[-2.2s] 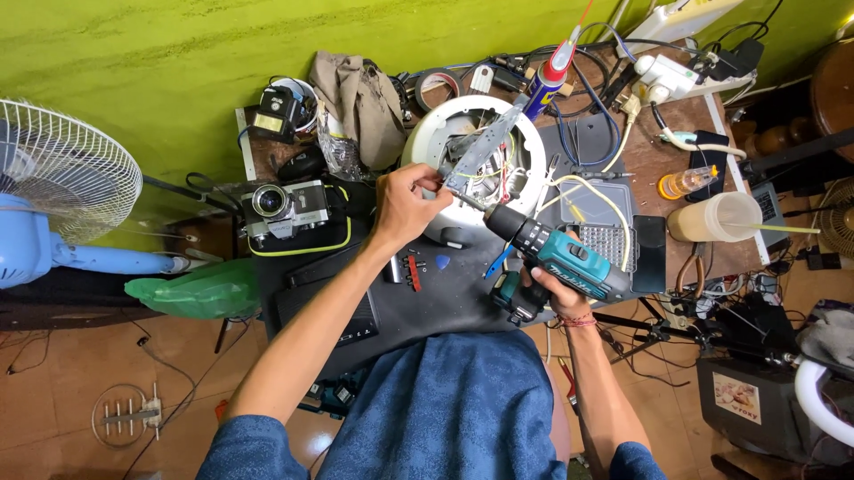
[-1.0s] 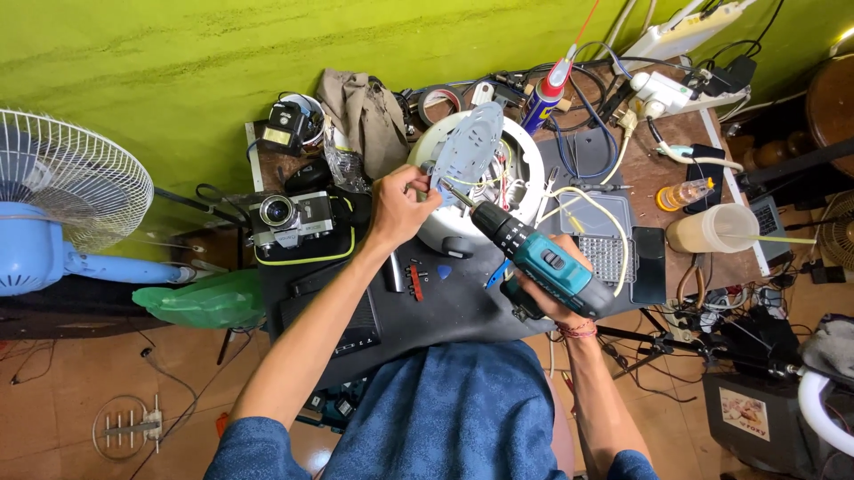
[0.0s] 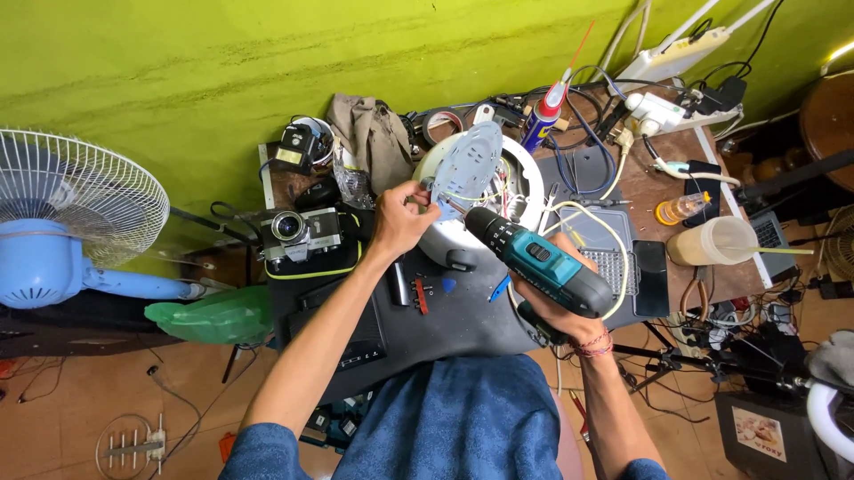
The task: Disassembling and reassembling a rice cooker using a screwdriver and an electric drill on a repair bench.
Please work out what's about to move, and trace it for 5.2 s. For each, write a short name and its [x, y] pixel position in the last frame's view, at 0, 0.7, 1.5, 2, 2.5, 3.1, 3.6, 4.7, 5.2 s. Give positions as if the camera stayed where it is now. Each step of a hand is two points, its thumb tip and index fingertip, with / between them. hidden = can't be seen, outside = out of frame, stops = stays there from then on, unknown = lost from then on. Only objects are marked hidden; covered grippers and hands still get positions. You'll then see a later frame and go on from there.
teal cordless drill: [538, 261] [537, 263] [533, 262] [528, 265] [525, 267] [523, 271] [522, 271] [534, 277] [530, 278]
right hand: [518, 268]/[536, 264] [517, 267]/[537, 264] [510, 270]/[534, 265] [510, 275]/[535, 268] [511, 272]/[533, 270] [510, 274]/[533, 273] [512, 273]/[532, 274] [502, 281]/[517, 279] [499, 279]/[515, 277]

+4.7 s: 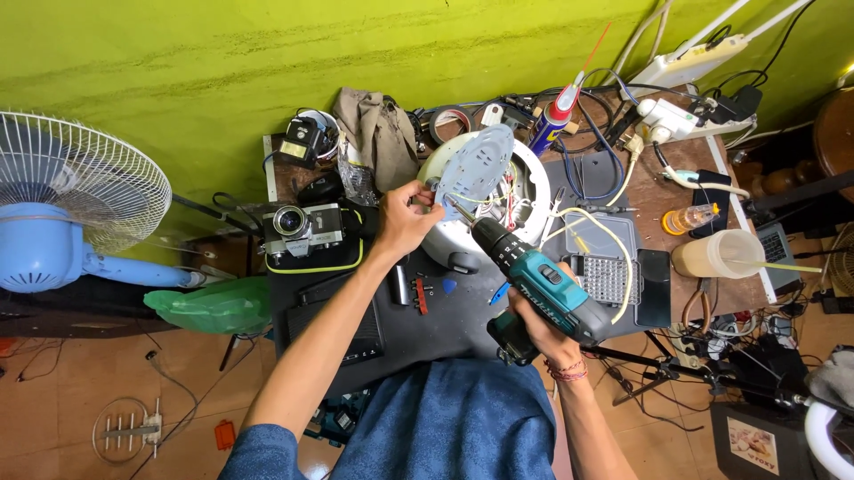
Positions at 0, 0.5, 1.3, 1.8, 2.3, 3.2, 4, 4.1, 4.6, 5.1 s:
teal cordless drill: [539, 284] [535, 285] [521, 290] [500, 290] [480, 283] [479, 287] [492, 294] [490, 294] [486, 294] [497, 289]
left hand: [445, 209]/[440, 202] [444, 209]/[439, 200] [441, 209]/[438, 199] [439, 205]/[437, 195] [431, 193]/[436, 187] [430, 191]/[431, 185] [432, 191]/[437, 188] stops
right hand: [507, 287]/[522, 286] [504, 285]/[521, 284] [484, 294]/[508, 294] [481, 302]/[507, 294] [468, 296]/[494, 286] [473, 308]/[493, 290] [478, 300]/[502, 294] [477, 296]/[500, 293] [476, 300]/[499, 291] [484, 290]/[507, 285]

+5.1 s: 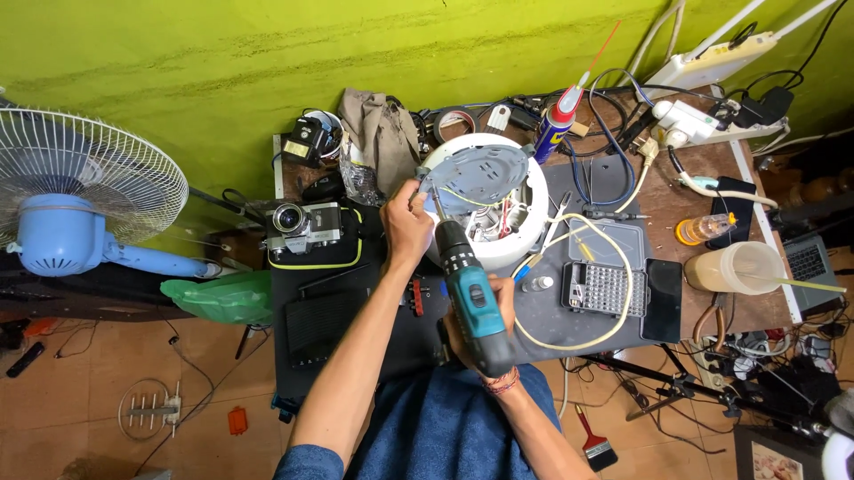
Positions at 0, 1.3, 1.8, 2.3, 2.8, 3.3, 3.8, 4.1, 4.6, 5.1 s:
teal cordless drill: [474, 296] [461, 297] [465, 296] [461, 298] [455, 298] [456, 294] [454, 297] [462, 297] stops
round metal base plate: [476, 176] [476, 176] [478, 177] [474, 175] [471, 176] [477, 172] [466, 158] stops
left hand: [421, 191]/[428, 187] [420, 190]/[427, 190] [423, 188]/[430, 188] [421, 188]/[427, 189] [422, 193]/[426, 190] [432, 190]/[430, 182] [430, 206]/[420, 191] [412, 227]/[407, 205] [411, 232]/[390, 206] [406, 209]/[400, 188]
right hand: [461, 297]/[484, 293] [455, 299]/[478, 297] [452, 301]/[478, 292] [459, 294]/[480, 294] [463, 296]/[479, 296] [465, 292]/[480, 292] [460, 295]/[477, 290] [457, 290]/[480, 283] [444, 305]/[473, 290] [441, 300]/[470, 289]

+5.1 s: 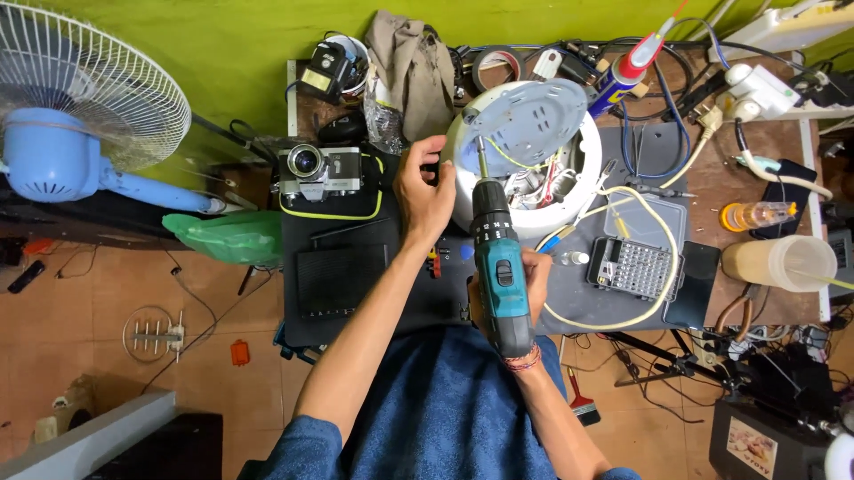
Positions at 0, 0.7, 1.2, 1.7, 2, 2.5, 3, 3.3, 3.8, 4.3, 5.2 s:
teal cordless drill: [502, 269] [496, 280] [498, 291] [498, 299] [508, 307] stops
silver tweezers: [596, 187] [596, 187] [596, 187] [596, 187] [596, 187] [596, 187] [605, 175] [610, 168] [618, 157] [667, 159] [628, 189]
left hand: [447, 166]/[443, 141] [511, 239]/[510, 177] [521, 260]/[536, 215] [533, 277]/[542, 243] [538, 261]/[553, 231] [575, 244]/[600, 243] [599, 193]/[635, 164] [594, 186]/[626, 158] [586, 181]/[612, 155] [617, 186]/[646, 161] [425, 77]/[427, 85]
right hand: [479, 272]/[513, 264] [487, 277]/[510, 261] [514, 275]/[512, 264] [485, 301]/[509, 275] [526, 307]/[525, 279] [543, 288]/[545, 281] [601, 160]/[599, 157] [586, 172]/[580, 173] [603, 151]/[606, 150] [689, 143]/[691, 146] [483, 147]/[482, 136]

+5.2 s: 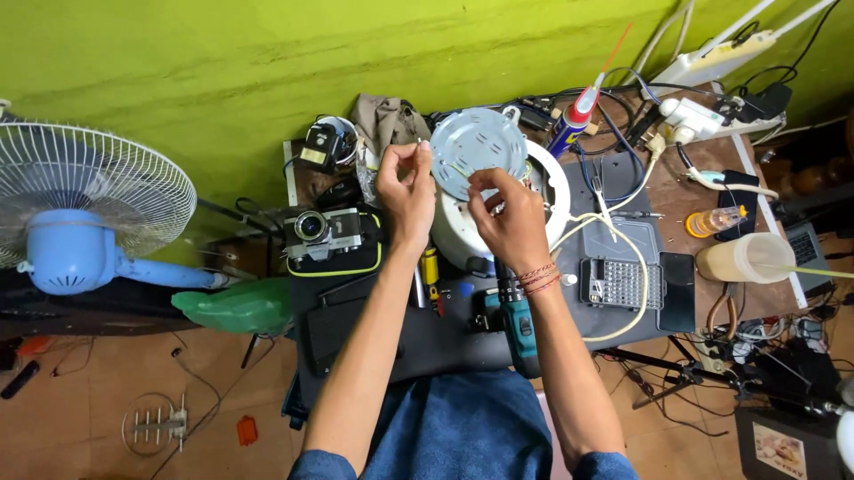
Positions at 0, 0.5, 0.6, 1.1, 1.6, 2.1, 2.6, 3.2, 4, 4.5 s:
teal cordless drill: [518, 324] [513, 314] [511, 315] [517, 319] [483, 318] [542, 284] [591, 292] [596, 304] [596, 305] [605, 316]
round metal base plate: [478, 153] [478, 153] [478, 153] [478, 153] [478, 153] [479, 159] [520, 170] [531, 180] [536, 186] [545, 205]
left hand: [417, 144]/[420, 150] [456, 195]/[450, 195] [468, 202]/[453, 200] [502, 244]/[493, 243] [496, 237]/[490, 232] [453, 182]/[442, 177] [487, 205]/[488, 191] [495, 209]/[500, 196] [496, 222]/[501, 213] [488, 234]/[499, 219]
right hand: [474, 193]/[471, 184] [516, 277]/[524, 256] [518, 282]/[526, 268] [527, 340]/[515, 304] [464, 340]/[479, 297] [505, 290]/[498, 320] [557, 314]/[541, 283] [568, 332]/[551, 298] [571, 333]/[548, 301] [589, 349]/[564, 317]

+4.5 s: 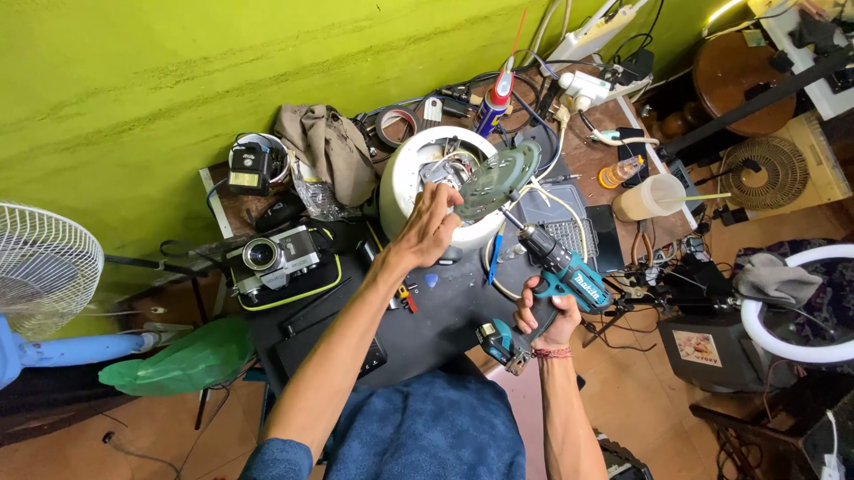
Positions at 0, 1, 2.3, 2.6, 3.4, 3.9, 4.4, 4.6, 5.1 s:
yellow and black screwdriver: [400, 292] [388, 168] [386, 150] [387, 151] [458, 186] [449, 189] [437, 190] [441, 189] [433, 179]
left hand: [452, 219]/[459, 204] [466, 196]/[461, 188] [448, 177]/[446, 175] [451, 177]/[449, 182] [450, 179]/[439, 182] [419, 180]/[424, 187] [422, 181]/[421, 188] [423, 175]/[427, 182] [421, 174]/[407, 171]
right hand: [558, 302]/[530, 280] [559, 304]/[532, 280] [557, 304]/[531, 280] [556, 304]/[530, 282] [552, 307]/[526, 285] [552, 309]/[525, 288] [545, 310]/[519, 289] [540, 307]/[518, 280] [532, 299]/[519, 264]

